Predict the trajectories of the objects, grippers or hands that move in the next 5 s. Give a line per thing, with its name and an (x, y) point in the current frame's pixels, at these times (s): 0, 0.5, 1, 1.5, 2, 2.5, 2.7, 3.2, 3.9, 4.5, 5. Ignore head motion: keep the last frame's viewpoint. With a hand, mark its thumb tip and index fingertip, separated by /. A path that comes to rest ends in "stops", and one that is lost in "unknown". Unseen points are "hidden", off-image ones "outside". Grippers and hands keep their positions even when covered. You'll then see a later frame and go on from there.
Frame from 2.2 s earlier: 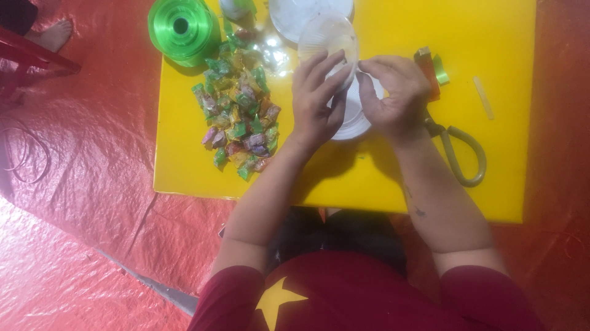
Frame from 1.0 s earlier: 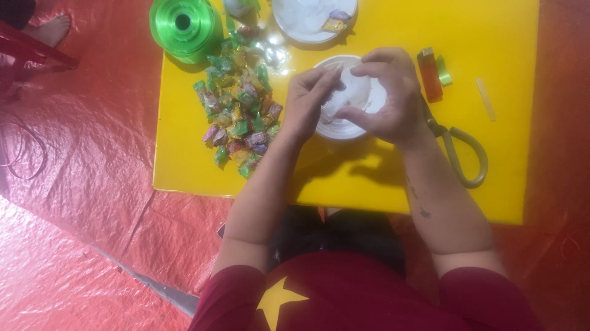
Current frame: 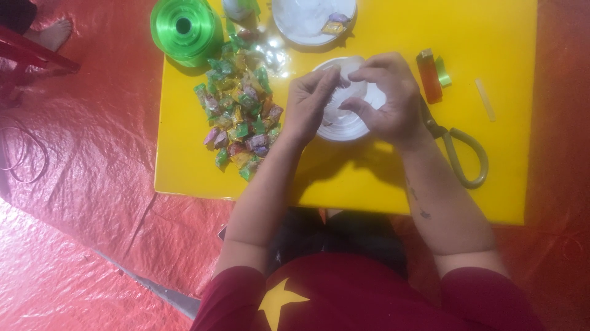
clear ribbed plastic cup piece: (345, 87) (348, 85) (370, 65) (371, 73) (354, 56) (338, 54) (339, 47) (337, 46) (340, 47) (346, 53) (369, 74)
left hand: (335, 74)/(345, 90) (337, 75)/(347, 90) (344, 83)/(350, 81) (348, 90)/(355, 81) (330, 73)/(341, 81) (348, 82)/(347, 67) (348, 85)/(349, 66) (351, 90)/(357, 68) (345, 81)/(345, 59) (352, 79)/(353, 68) (339, 70)/(348, 50)
right hand: (342, 98)/(355, 76) (343, 100)/(359, 94) (401, 51)/(392, 44) (394, 72)/(397, 50) (387, 61)/(401, 50) (360, 75)/(361, 67) (359, 75)/(360, 64) (360, 74)/(359, 72) (370, 70)/(366, 71) (352, 75)/(354, 79) (390, 55)/(399, 38)

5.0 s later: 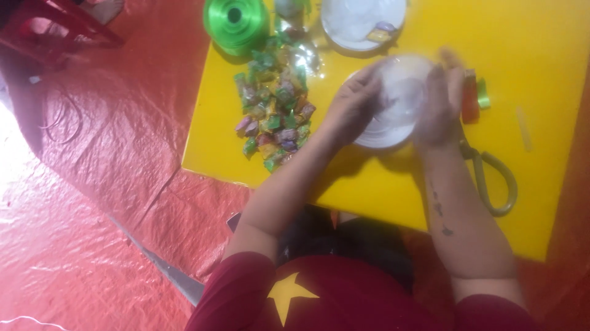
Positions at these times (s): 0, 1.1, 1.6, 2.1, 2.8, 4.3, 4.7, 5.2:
clear ribbed plastic cup piece: (405, 85) (412, 67) (421, 72) (410, 83) (417, 65) (414, 66) stops
left hand: (376, 77)/(387, 59) (384, 90)/(381, 71) (392, 93)/(398, 82) (379, 91)/(390, 83) (389, 95)/(395, 85) (382, 94)/(390, 83) (385, 97)/(394, 89) (382, 98)/(391, 97)
right hand: (429, 68)/(441, 53) (436, 74)/(408, 76) (448, 64)/(420, 50) (425, 71)/(407, 62) (434, 79)/(398, 77) (414, 81)/(398, 82) (410, 87)/(397, 88) (408, 87)/(395, 87)

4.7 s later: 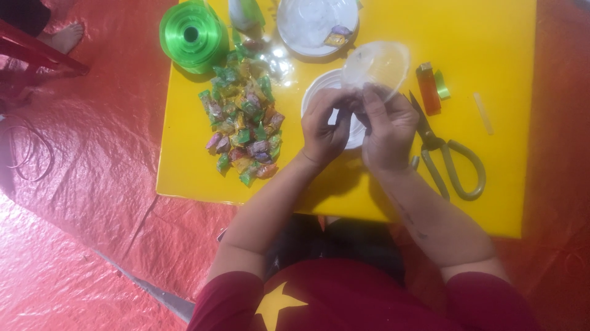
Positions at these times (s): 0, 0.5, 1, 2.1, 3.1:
clear ribbed plastic cup piece: (376, 70) (374, 71) (369, 64) (377, 101) (346, 77)
left hand: (350, 100)/(357, 92) (348, 102)/(355, 100) (347, 97)/(338, 93) (372, 122)/(363, 117) (310, 71)/(329, 62)
right hand: (371, 89)/(359, 91) (369, 90)/(356, 91) (382, 78)/(365, 80) (403, 91)/(394, 98) (383, 77)/(392, 60)

